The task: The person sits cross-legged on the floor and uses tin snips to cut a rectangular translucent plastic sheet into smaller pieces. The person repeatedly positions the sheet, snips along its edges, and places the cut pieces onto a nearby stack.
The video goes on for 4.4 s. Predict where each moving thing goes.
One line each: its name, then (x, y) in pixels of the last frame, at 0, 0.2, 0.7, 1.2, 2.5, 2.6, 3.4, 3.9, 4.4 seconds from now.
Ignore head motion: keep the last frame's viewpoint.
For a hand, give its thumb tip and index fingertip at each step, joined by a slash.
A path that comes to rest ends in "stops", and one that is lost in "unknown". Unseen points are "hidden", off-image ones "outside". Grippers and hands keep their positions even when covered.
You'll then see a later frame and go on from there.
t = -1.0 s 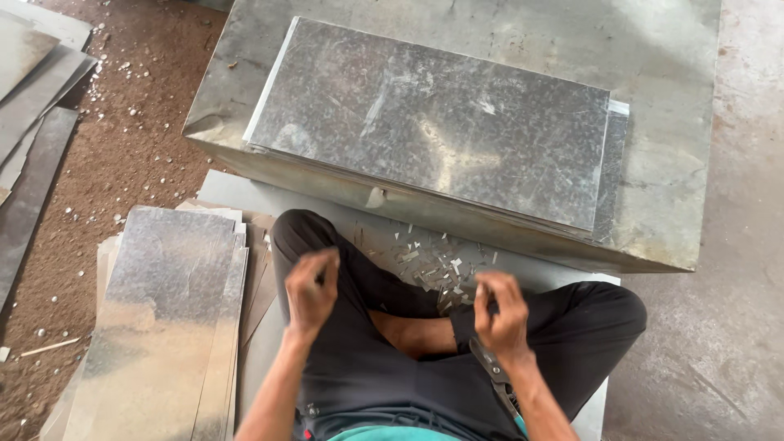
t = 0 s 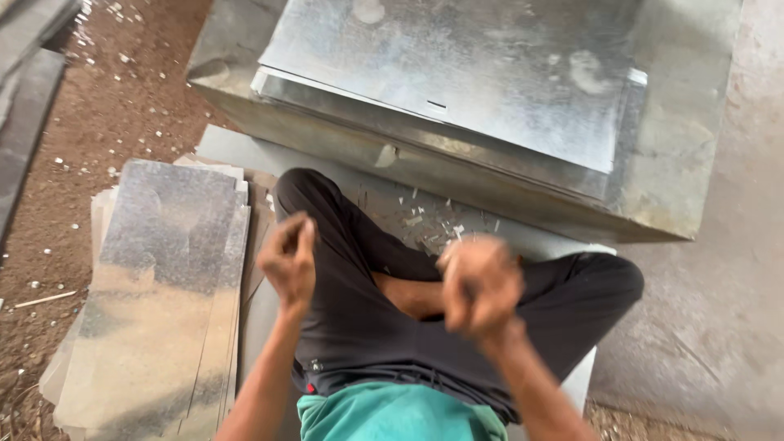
shiny curved slotted metal sheets: (453, 61) (453, 61) (455, 65) (503, 33) (470, 42) stops
left hand: (308, 223)/(304, 214) (327, 134)/(316, 113) (371, 83)/(381, 87) (386, 48)/(400, 17) (381, 136)/(392, 119) (364, 179)/(368, 167) (355, 192)/(352, 187) stops
right hand: (454, 283)/(460, 269) (498, 160)/(529, 124) (545, 162)/(538, 158) (602, 59)/(582, 71) (534, 198)/(540, 189) (528, 238)/(529, 231) (587, 261)/(592, 260) (590, 265)/(596, 264) (592, 266)/(597, 266)

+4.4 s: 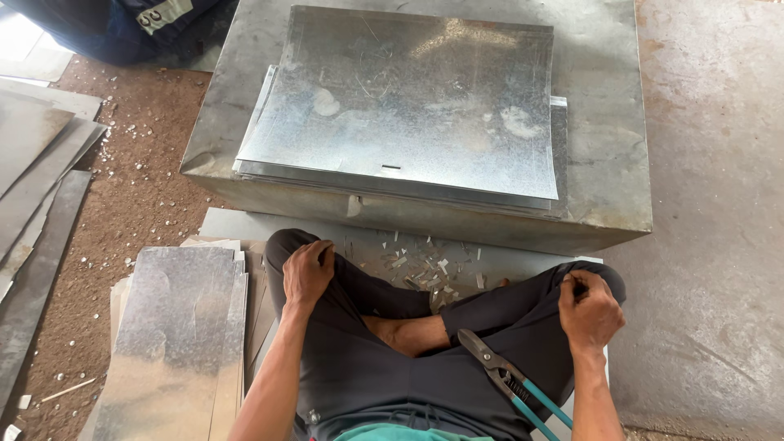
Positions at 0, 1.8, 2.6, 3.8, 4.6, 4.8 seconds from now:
scuffed dull gray slotted metal sheets: hidden (388, 97) (402, 110) stops
left hand: (334, 244)/(330, 239) (431, 177)/(419, 156) (312, 232)/(313, 222) (316, 241)/(284, 225) (311, 239)/(282, 223) (299, 221)/(294, 208)
right hand: (569, 277)/(574, 276) (366, 28)/outside (460, 270)/(451, 263) (580, 282)/(630, 281) (575, 286)/(613, 273) (548, 248)/(556, 233)

